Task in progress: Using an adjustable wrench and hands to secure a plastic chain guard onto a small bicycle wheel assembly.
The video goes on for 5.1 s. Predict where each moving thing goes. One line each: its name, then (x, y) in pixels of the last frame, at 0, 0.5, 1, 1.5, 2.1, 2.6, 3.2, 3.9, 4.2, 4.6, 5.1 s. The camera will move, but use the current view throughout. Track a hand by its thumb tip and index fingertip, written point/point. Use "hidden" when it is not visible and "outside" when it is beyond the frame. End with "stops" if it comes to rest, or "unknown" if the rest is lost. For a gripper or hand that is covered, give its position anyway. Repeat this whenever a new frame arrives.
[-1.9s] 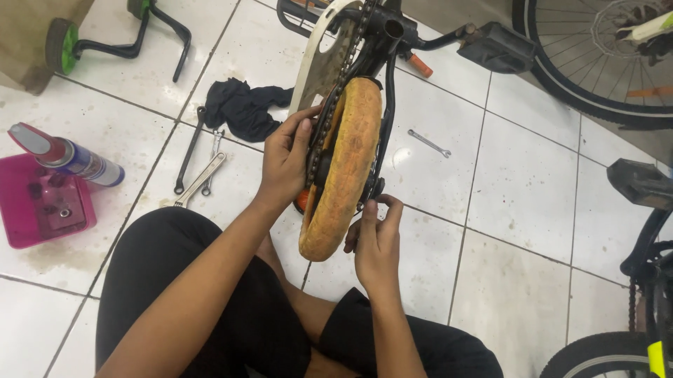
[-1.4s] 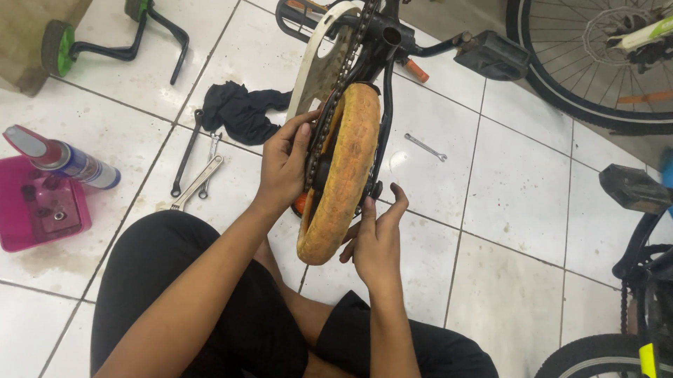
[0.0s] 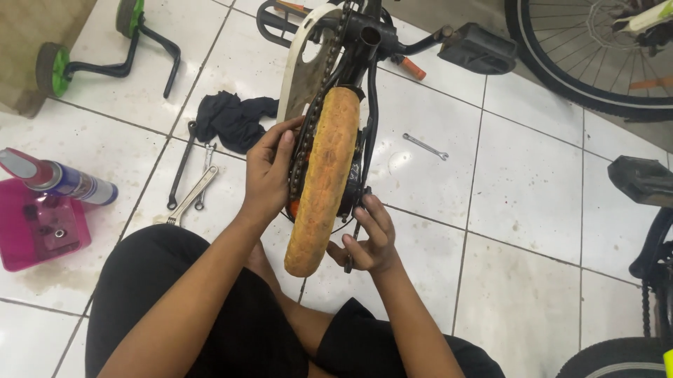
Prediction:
dark steel open-end wrench: (356, 231) (360, 233) (364, 239) (374, 242) (370, 236) (371, 235) (372, 233) (372, 227) (373, 228) (381, 236) (430, 228)
left hand: (289, 132)/(306, 118) (293, 132)/(311, 130) (301, 136)/(313, 131) (301, 136)/(313, 132) (300, 135)/(313, 133) (298, 135)/(312, 133) (298, 137)/(311, 133) (300, 134)/(313, 133) (299, 137)/(312, 130) stops
right hand: (321, 244)/(343, 239) (338, 241)/(353, 197) (358, 229)/(353, 198) (369, 219)/(357, 198) (361, 231)/(350, 224) (372, 214)/(349, 228) (374, 207)/(351, 230) (342, 211)/(351, 178) (345, 235)/(366, 210) (377, 212)/(371, 200) (422, 207)/(409, 204)

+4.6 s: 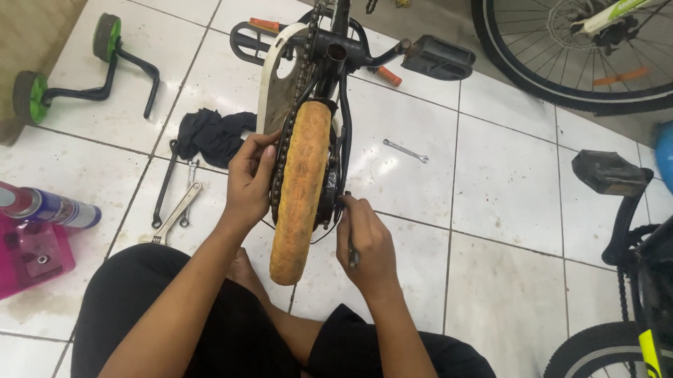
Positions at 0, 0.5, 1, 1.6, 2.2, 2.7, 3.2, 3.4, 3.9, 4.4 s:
small bicycle with yellow tyres: (312, 126) (309, 125) (308, 122) (309, 123) (311, 121) (310, 116) (316, 107) (317, 110) stops
white and blue cartoon chain guard: (278, 92) (278, 92) (278, 92) (278, 92) (278, 92) (278, 92) (279, 108) (277, 115) (288, 111) (283, 104)
dark steel open-end wrench: (350, 231) (399, 222) (339, 236) (338, 236) (345, 248) (409, 171) (418, 41) (413, 33) (408, 95) hidden
left hand: (271, 146)/(283, 142) (270, 145)/(282, 139) (267, 144)/(280, 135) (267, 144)/(280, 134) (272, 147)/(279, 131) (273, 141)/(276, 117) (267, 137)/(269, 116) (240, 126)/(233, 100) (274, 133)/(263, 122) (259, 126)/(263, 130)
right hand: (344, 208)/(340, 197) (389, 202)/(379, 201) (334, 224)/(330, 217) (331, 227)/(333, 225) (335, 240)/(331, 219) (408, 148)/(426, 117) (420, 26)/outside (415, 22)/outside (406, 78)/(426, 49) (359, 207)/(359, 205)

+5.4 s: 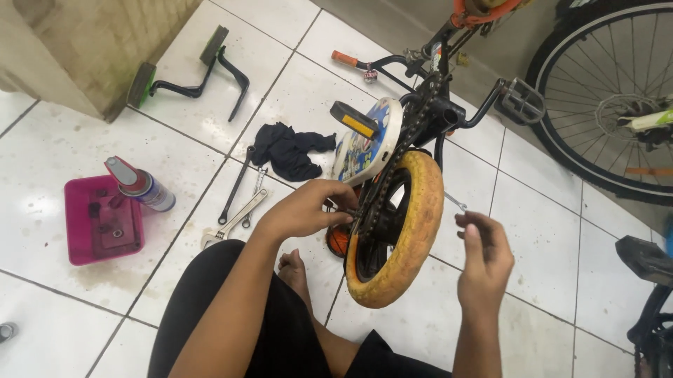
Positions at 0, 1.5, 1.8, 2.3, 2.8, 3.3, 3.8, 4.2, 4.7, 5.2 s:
white and blue cartoon chain guard: (367, 145) (367, 145) (367, 145) (367, 145) (367, 145) (367, 145) (367, 145) (369, 143) (378, 140) (388, 139)
left hand: (346, 222)/(353, 211) (357, 221)/(357, 217) (357, 215)/(353, 214) (354, 222)/(354, 212) (349, 220)/(361, 204) (349, 222)/(356, 205) (318, 184)/(319, 172) (340, 197)/(332, 128) (340, 203)/(344, 132) (352, 204)/(344, 151)
right hand: (470, 230)/(467, 213) (395, 301)/(402, 194) (391, 300)/(400, 194) (389, 304)/(397, 191) (387, 301)/(399, 187) (387, 302)/(394, 191) (378, 306)/(397, 191) (376, 305)/(394, 191) (380, 304)/(396, 196) (383, 303)/(397, 193)

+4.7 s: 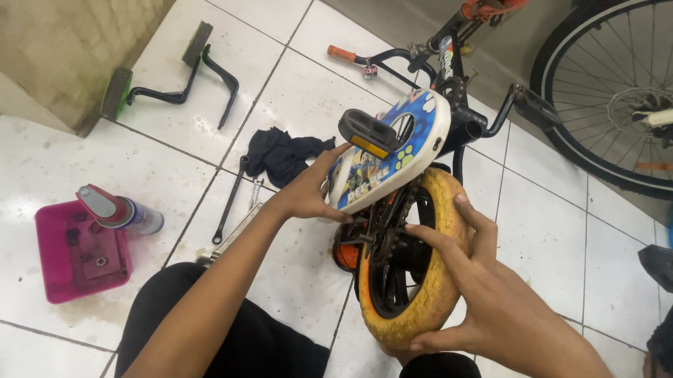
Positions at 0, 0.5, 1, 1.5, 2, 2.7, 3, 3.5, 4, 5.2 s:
white and blue cartoon chain guard: (388, 155) (402, 158) (416, 142) (420, 135) (417, 139) (411, 151) (412, 144) (411, 141) (409, 148) (398, 176)
left hand: (346, 222)/(348, 143) (362, 229)/(349, 165) (373, 225)/(353, 154) (375, 221)/(354, 154) (389, 210)/(363, 166) (379, 211)/(366, 154) (378, 212)/(365, 156) (375, 212)/(365, 155) (375, 215)/(366, 156) (398, 243)/(365, 189)
right hand: (400, 348)/(412, 222) (403, 347)/(413, 219) (401, 346)/(411, 221) (396, 348)/(407, 221) (393, 346)/(406, 222) (393, 345)/(412, 212) (394, 343)/(412, 210) (394, 344)/(413, 210) (394, 345)/(410, 211) (432, 99)/(441, 82)

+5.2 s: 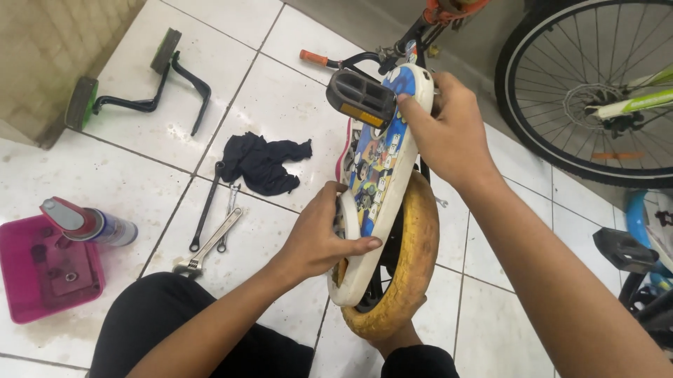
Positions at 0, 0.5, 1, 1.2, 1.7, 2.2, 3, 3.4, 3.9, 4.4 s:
white and blue cartoon chain guard: (379, 178) (383, 175) (390, 160) (395, 124) (390, 124) (379, 133) (374, 131) (376, 132) (385, 116) (377, 130)
left hand: (381, 244)/(348, 192) (385, 199)/(338, 151) (395, 103)/(395, 93) (424, 163)/(364, 94) (420, 151)/(361, 69) (415, 118)/(370, 86) (447, 88)/(376, 82) (454, 89)/(381, 78) (384, 63)/(381, 60) (408, 138)/(366, 88)
right hand: (407, 103)/(416, 86) (427, 105)/(436, 81) (438, 81)/(454, 63) (440, 42)/(453, 35) (441, 47)/(448, 40) (444, 55)/(455, 33) (441, 64)/(446, 51) (421, 51)/(437, 40) (439, 46)/(451, 33) (424, 56)/(425, 56)

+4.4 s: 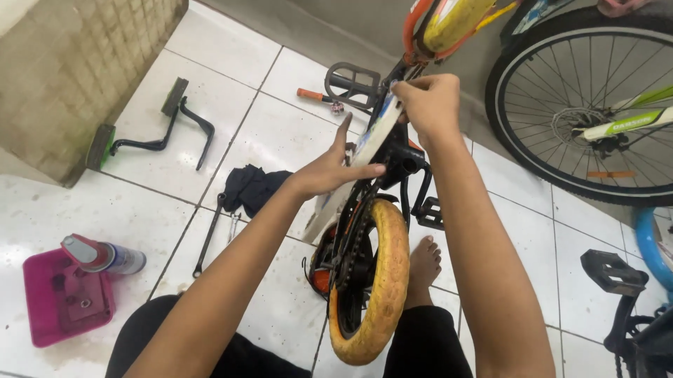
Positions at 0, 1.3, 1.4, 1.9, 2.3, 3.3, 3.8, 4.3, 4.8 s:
white and blue cartoon chain guard: (360, 158) (348, 198) (349, 201) (360, 193) (361, 188) (359, 182) (360, 176) (361, 183) (357, 183)
left hand: (385, 165)/(349, 118) (387, 150)/(348, 147) (390, 153)/(348, 149) (401, 150)/(346, 142) (356, 179)/(336, 147) (303, 280)/(319, 265) (295, 272)/(317, 257) (314, 298)/(313, 246) (322, 303)/(318, 254)
right hand: (398, 87)/(400, 86) (411, 110)/(403, 112) (406, 110)/(403, 110) (391, 109)/(401, 101) (398, 122)/(403, 98) (413, 102)/(399, 93) (398, 110)/(394, 83) (387, 118)/(393, 91) (381, 115)/(397, 82)

